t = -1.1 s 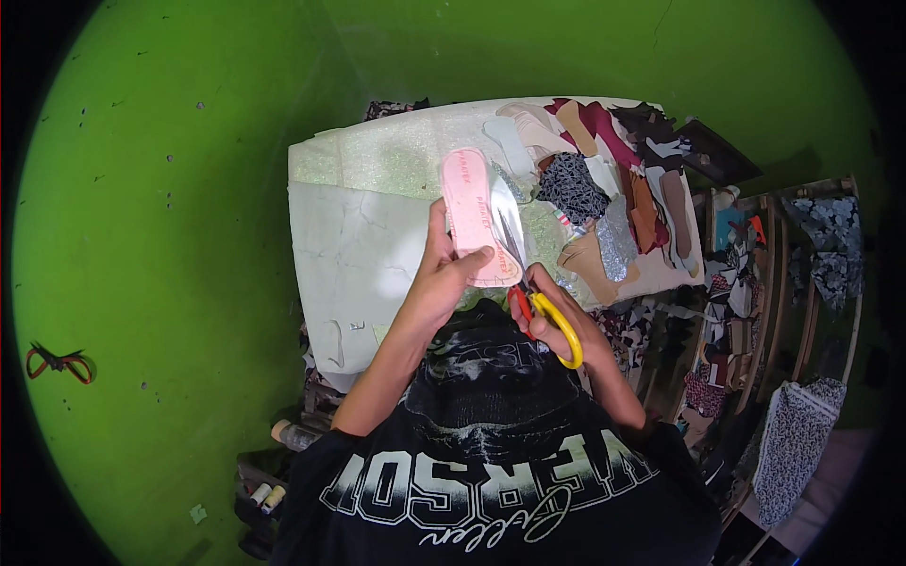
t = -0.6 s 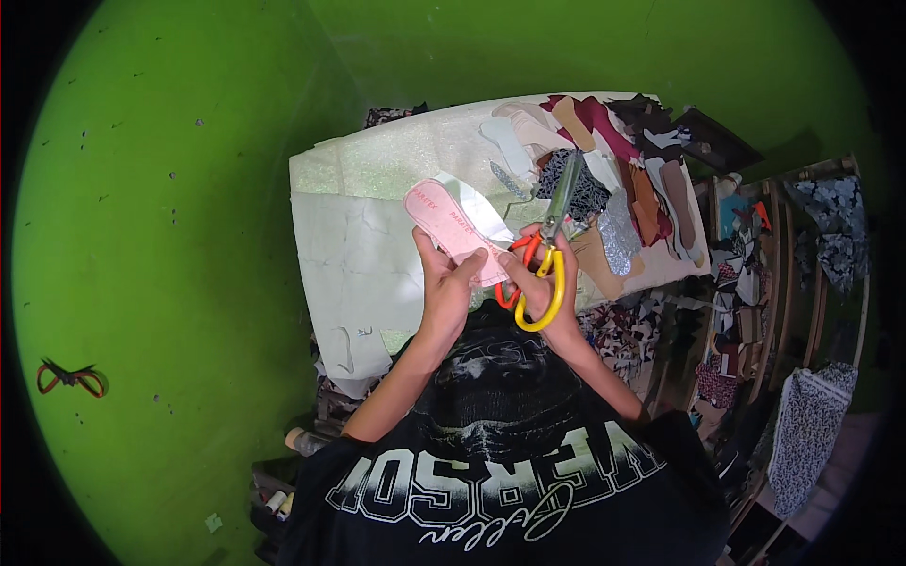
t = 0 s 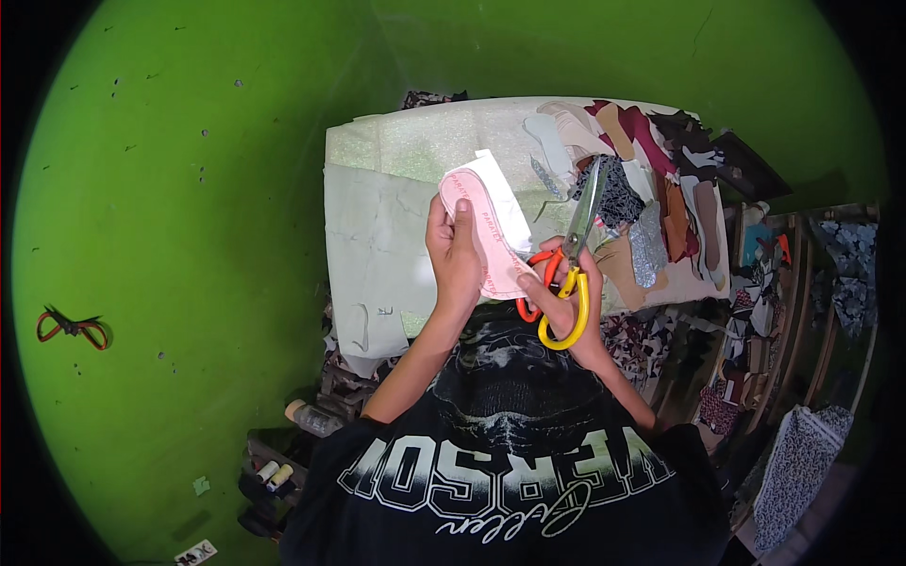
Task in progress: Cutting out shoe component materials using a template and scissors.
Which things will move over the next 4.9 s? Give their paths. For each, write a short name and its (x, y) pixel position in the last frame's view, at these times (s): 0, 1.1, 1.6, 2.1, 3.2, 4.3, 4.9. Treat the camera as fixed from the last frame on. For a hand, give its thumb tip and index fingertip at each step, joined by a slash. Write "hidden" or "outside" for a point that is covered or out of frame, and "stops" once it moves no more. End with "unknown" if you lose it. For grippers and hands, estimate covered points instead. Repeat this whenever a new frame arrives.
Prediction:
pink insole template with white sheet material: (487, 233) (489, 219) (498, 228) (490, 224) (496, 228) (508, 248) (498, 255)
scissors with yellow and red handles: (569, 263) (564, 304) (553, 294) (536, 291) (534, 287) (552, 262) (568, 273)
left hand: (461, 198)/(470, 185) (465, 176)/(460, 158) (473, 188)/(465, 168) (460, 188)/(454, 170) (466, 190)/(466, 179) (511, 206)/(515, 190) (517, 220)/(525, 198)
right hand: (527, 281)/(547, 252) (562, 386)/(562, 304) (533, 363)/(551, 291) (512, 329)/(531, 282) (502, 309)/(532, 262) (524, 303)/(552, 238) (545, 321)/(570, 261)

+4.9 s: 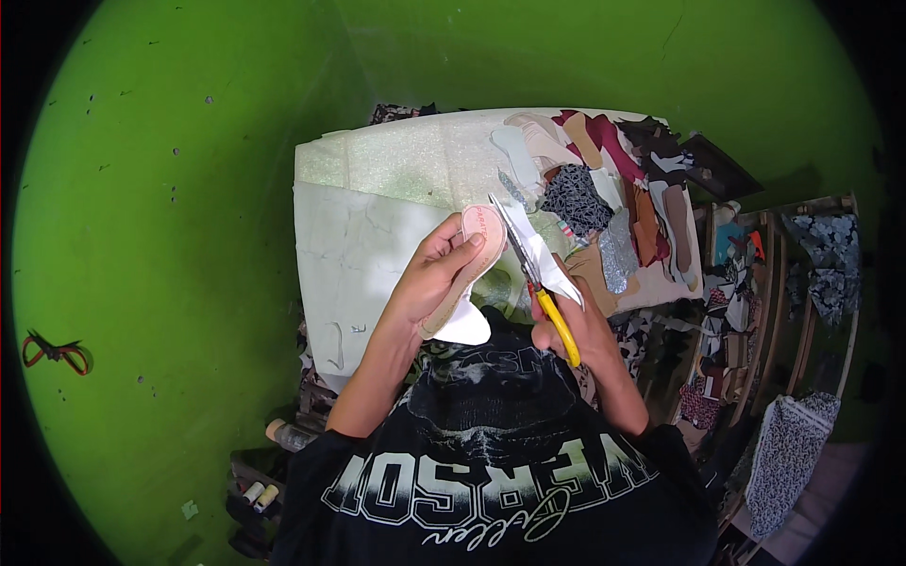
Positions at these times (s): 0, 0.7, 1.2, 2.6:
pink insole template with white sheet material: (466, 272) (459, 286) (450, 294) (436, 268)
scissors with yellow and red handles: (537, 286) (546, 284) (540, 287) (491, 265)
left hand: (483, 237)/(490, 214) (483, 255)/(498, 240) (476, 268)/(490, 257) (424, 265)/(415, 249)
right hand: (516, 334)/(538, 274) (533, 327)/(556, 284) (540, 336)/(553, 288) (485, 274)/(498, 254)

